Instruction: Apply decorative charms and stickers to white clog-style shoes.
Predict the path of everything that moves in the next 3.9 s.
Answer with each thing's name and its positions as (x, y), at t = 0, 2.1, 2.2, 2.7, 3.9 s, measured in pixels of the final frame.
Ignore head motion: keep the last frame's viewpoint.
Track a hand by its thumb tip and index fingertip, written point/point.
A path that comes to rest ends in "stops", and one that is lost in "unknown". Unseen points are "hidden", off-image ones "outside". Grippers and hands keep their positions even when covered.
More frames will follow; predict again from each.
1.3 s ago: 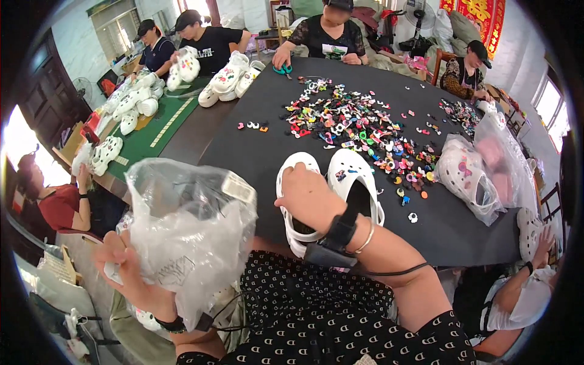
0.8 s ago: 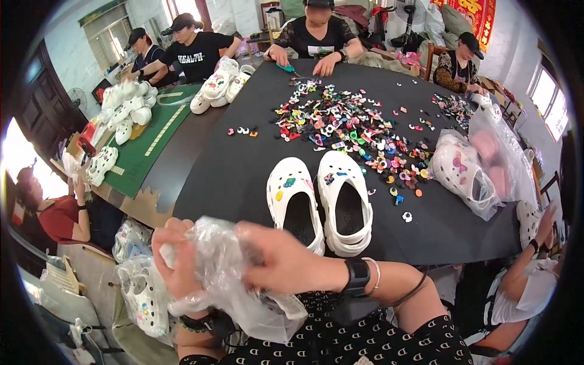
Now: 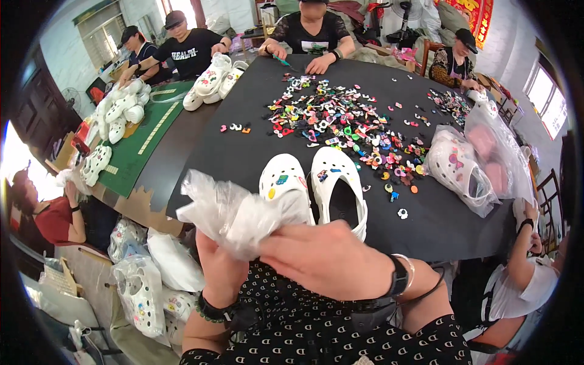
clear plastic bag: (239, 214) (289, 196) (289, 194) (241, 158) (245, 139)
white clog with yellow, green and pink charms: (285, 187) (285, 200) (286, 199) (272, 157) (265, 155)
white clog with blue charms: (339, 192) (335, 199) (335, 200) (275, 207) (276, 207)
left hand: (235, 224)/(221, 198) (307, 213)/(276, 199) (306, 211)/(273, 195) (225, 182)/(235, 163) (283, 194)/(283, 194)
right hand: (285, 269)/(263, 251) (358, 203)/(370, 200) (353, 208)/(365, 202) (243, 266)/(247, 226) (379, 197)/(391, 183)

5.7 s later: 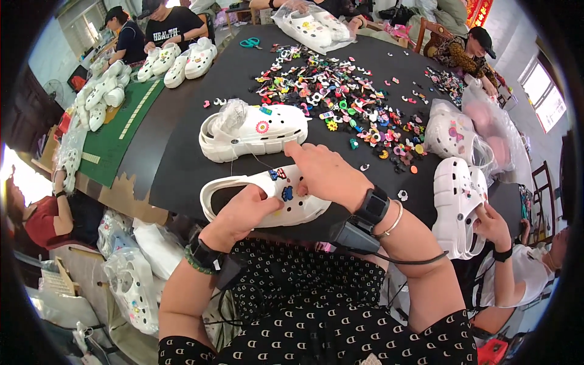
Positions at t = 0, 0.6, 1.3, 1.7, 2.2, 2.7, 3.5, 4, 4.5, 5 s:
clear plastic bag: (232, 115) (232, 115) hidden hidden hidden hidden (226, 134) (231, 121) (237, 114) (183, 126)
white clog with yellow, green and pink charms: (254, 132) (254, 132) (261, 130) (261, 131) (255, 132) (254, 133) (253, 135) (263, 133) (261, 131) (201, 120)
white clog with blue charms: (269, 197) (242, 182) (245, 185) (245, 185) (245, 185) (245, 185) (245, 185) (245, 185) (240, 182) (206, 161)
round tan charm: (300, 192) (261, 181) (261, 181) (261, 181) (261, 181) (261, 181) (261, 181) (261, 181) (263, 180) (229, 132)
small pink charm: (364, 167) (364, 167) (359, 169) (340, 149) (287, 138) (280, 134) (280, 133) (280, 133) (286, 124) hidden
left hand: (282, 204)/(292, 187) (237, 171)/(216, 173) (263, 118)/(232, 123) (257, 142)/(235, 150) (260, 139)/(242, 146) (261, 140)/(244, 145) (261, 144)/(247, 148) (243, 139)/(231, 135) (213, 159)/(221, 122) (184, 153)/(177, 143)
right hand: (305, 186)/(294, 154) (377, 160)/(378, 151) (358, 173)/(362, 164) (342, 152)/(339, 146) (291, 143)/(289, 137) (284, 140)/(284, 134) (282, 143)/(278, 113) (302, 153)/(308, 126) (333, 191)/(335, 178) (339, 191)/(340, 180)

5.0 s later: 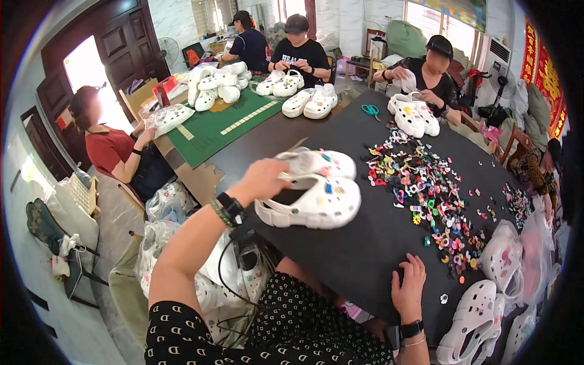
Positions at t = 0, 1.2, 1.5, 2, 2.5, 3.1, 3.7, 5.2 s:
white clog with yellow, green and pink charms: (316, 165) (234, 132) stops
white clog with blue charms: (308, 203) (199, 141) stops
white clog with orange and rainbow charms: (490, 330) (490, 330) (490, 330) (488, 341) (436, 248) (364, 248) (365, 240) (363, 239)
white clog with letter and striped charms: (467, 321) (467, 321) (467, 321) (470, 322) (394, 202) (327, 207) (321, 210) (321, 210)
left hand: (289, 184)/(286, 172) (432, 245)/(438, 234) (469, 341)/(481, 338) (480, 327)/(489, 325) (411, 226)/(436, 223) (324, 246)/(342, 243) (356, 260)/(354, 249) (366, 234)/(352, 227)
right hand: (397, 276)/(403, 267) (385, 267)/(393, 258) (378, 261)/(387, 252) (376, 264)/(385, 253) (388, 269)/(395, 255) (393, 273)/(399, 265) (392, 274)/(399, 265) (424, 251)/(434, 241)

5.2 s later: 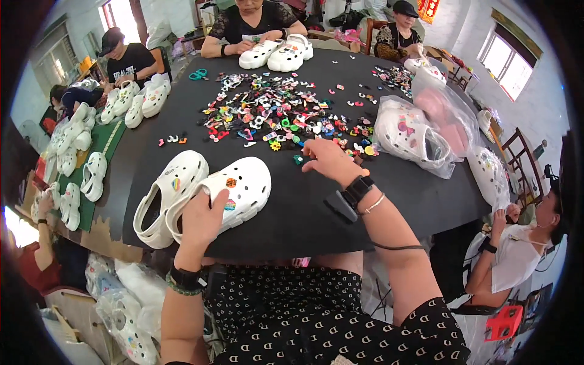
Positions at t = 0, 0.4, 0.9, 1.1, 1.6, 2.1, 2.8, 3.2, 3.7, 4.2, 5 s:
white clog with orange and rainbow charms: (226, 197) (229, 201) (228, 203) (228, 205) (225, 207) (224, 206) (226, 208) (226, 212) (222, 219) (226, 217) (227, 218)
white clog with letter and striped charms: (171, 197) (171, 197) (171, 197) (171, 197) (171, 197) (171, 197) (171, 197) (171, 197) (174, 190) (224, 165) (222, 169)
green charm: (298, 160) (301, 165) (257, 187) (250, 193) (252, 194) (250, 191) (255, 197) (247, 198) (252, 206) (245, 208) (246, 208)
left hand: (225, 191)/(215, 192) (232, 197)/(224, 195) (236, 204)/(227, 199) (240, 209)/(228, 213) (242, 214)/(232, 210) (241, 211)/(228, 216) (246, 220)/(233, 222) (228, 207)/(212, 211) (174, 179)/(160, 194) (213, 179)/(213, 182) (223, 182)/(219, 187)
right hand: (306, 169)/(312, 154) (302, 169)/(308, 159) (267, 185)/(264, 179) (260, 188)/(255, 182) (262, 176)/(252, 173) (260, 194)/(259, 185) (262, 195)/(254, 163) (262, 222)/(258, 176) (261, 242)/(256, 187) (253, 247)/(254, 193) (341, 173)/(348, 162)

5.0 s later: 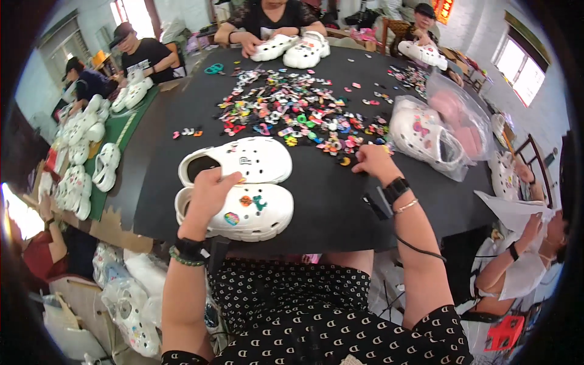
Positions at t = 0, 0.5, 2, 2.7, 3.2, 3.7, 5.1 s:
white clog with orange and rainbow charms: (239, 212) (239, 212) (239, 212) (239, 212) (235, 212) (214, 201) (118, 177)
white clog with letter and striped charms: (237, 162) (238, 160) (236, 161) (234, 161) (238, 159) (200, 162) (103, 165)
green charm: (259, 203) (259, 203) (259, 203) (259, 203) (259, 203) (225, 173) hidden
yellow and purple charm: (357, 164) (302, 149) (264, 164) (258, 163) (254, 148) hidden hidden
left hand: (238, 176)/(233, 181) (243, 176)/(239, 183) (247, 179)/(226, 189) (245, 172)/(230, 185) (214, 197)/(211, 168) (189, 193)/(183, 186) (125, 299)/(110, 301)
right hand: (355, 171)/(362, 161) (302, 153)/(299, 149) (266, 166)/(264, 135) (257, 165)/(271, 134) (305, 186)/(305, 170) (319, 203)/(315, 191) (322, 194)/(318, 185)

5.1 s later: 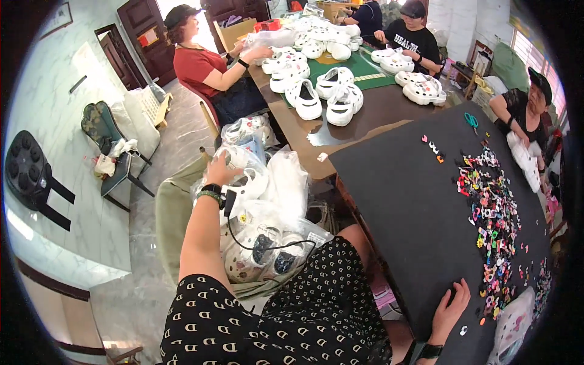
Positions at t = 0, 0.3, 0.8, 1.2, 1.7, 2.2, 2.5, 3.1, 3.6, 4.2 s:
pair of white clogs in a clear bag: (235, 175) (236, 179) (355, 129) (495, 240) (454, 238) (452, 227) (447, 227) (443, 224) (443, 225) (434, 226)
left hand: (237, 170)/(223, 155) (226, 166)/(224, 163) (243, 97)/(246, 94) (416, 167)/(430, 167) (429, 210)/(444, 196) (394, 181)/(399, 171) (390, 180)/(394, 170) (390, 183)/(393, 171) (395, 188)/(397, 175) (391, 170)/(388, 163)
right hand: (451, 293)/(457, 285) (451, 293)/(457, 284) (443, 291)/(451, 284) (441, 289)/(450, 283) (458, 289)/(466, 281) (448, 241)/(458, 243) (454, 232)/(466, 218) (446, 239)/(455, 222) (440, 250)/(447, 230) (456, 255)/(459, 236)

